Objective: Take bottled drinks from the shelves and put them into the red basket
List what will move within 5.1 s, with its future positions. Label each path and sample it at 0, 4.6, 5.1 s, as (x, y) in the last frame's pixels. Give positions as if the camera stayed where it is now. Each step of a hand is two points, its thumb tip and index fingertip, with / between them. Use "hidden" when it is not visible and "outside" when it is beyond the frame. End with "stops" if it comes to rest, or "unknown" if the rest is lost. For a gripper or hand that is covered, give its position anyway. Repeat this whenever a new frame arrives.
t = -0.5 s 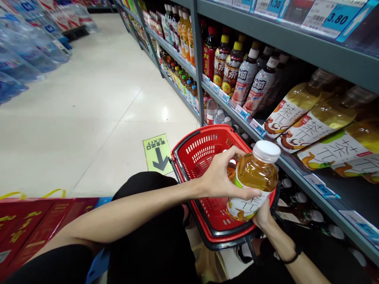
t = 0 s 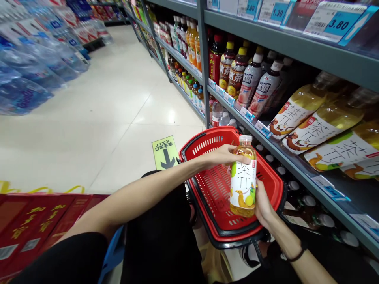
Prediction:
white-capped yellow tea bottle: (243, 178) (227, 154) (227, 154)
white-capped yellow tea bottle: (364, 166) outside outside
right hand: (253, 175)/(240, 177) (372, 153)/outside (369, 174)/outside

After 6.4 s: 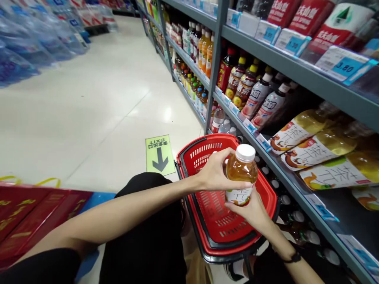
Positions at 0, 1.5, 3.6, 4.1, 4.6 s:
white-capped yellow tea bottle: (241, 177) (239, 177) hidden (237, 174) (226, 173)
right hand: (227, 202)/(239, 181) (227, 204)/(236, 184) (264, 212)/(262, 214) outside (368, 189)/outside

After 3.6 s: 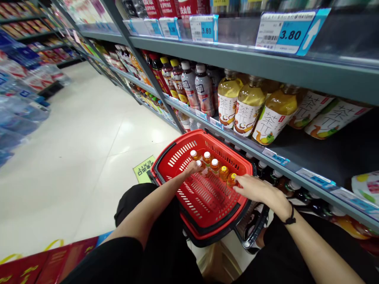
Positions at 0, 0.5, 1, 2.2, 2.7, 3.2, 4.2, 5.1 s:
white-capped yellow tea bottle: (274, 117) (274, 117) (274, 117) (274, 117) (274, 117) (274, 117) (271, 117) (209, 148)
right hand: (234, 185)/(235, 187) (312, 129)/(303, 130) (312, 121)/(345, 113) (317, 121)/(339, 113) unknown

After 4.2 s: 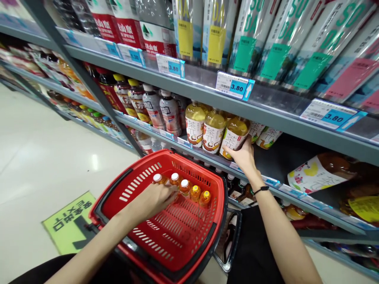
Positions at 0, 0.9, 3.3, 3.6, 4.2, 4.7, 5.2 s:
white-capped yellow tea bottle: (235, 137) (183, 172) (167, 191) (169, 194) (160, 193) (176, 203) (175, 204)
left hand: (175, 192)/(172, 198) (178, 191)/(175, 165) (152, 169)/(164, 177) (150, 166)/(167, 174) (147, 193)/(160, 166) (177, 212)/(172, 196) (178, 205)/(174, 195)
right hand: (225, 147)/(241, 135) (175, 195)/(191, 162) (173, 184)/(154, 220) (178, 188)/(166, 212) (169, 227)/(170, 196) (185, 219)/(177, 203) (201, 213)/(201, 204)

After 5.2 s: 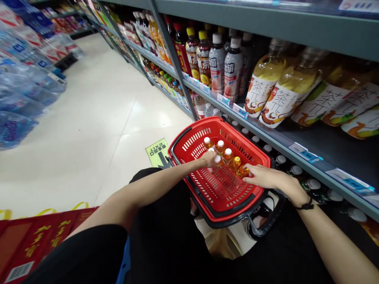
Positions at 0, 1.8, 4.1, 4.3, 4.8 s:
white-capped yellow tea bottle: (323, 100) (323, 100) (252, 142) (234, 145) (223, 150)
left hand: (220, 166)/(218, 157) (217, 172)/(216, 170) (241, 163)/(238, 120) (238, 154)/(232, 133) (217, 150)/(215, 135)
right hand: (244, 179)/(243, 172) (245, 163)/(245, 168) unknown

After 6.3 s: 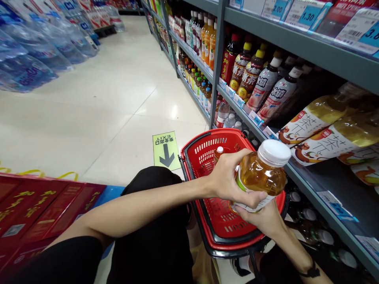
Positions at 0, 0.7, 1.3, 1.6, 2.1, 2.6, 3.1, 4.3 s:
white-capped yellow tea bottle: (259, 178) (256, 178) (255, 182) (268, 183) (249, 185) (256, 192) (239, 196) (233, 190)
left hand: (264, 201)/(259, 167) (266, 190)/(257, 167) (260, 154)/(255, 161) (258, 155)/(256, 163) (254, 151)/(257, 163) (271, 193)/(267, 177) (242, 204)/(239, 186) (241, 196)/(241, 188)
right hand: (237, 205)/(235, 191) (238, 204)/(238, 191) (260, 192)/(247, 185) (285, 180)/(248, 190) (253, 189)/(241, 189) (250, 219)/(244, 197) (263, 204)/(265, 200) (271, 209)/(272, 205)

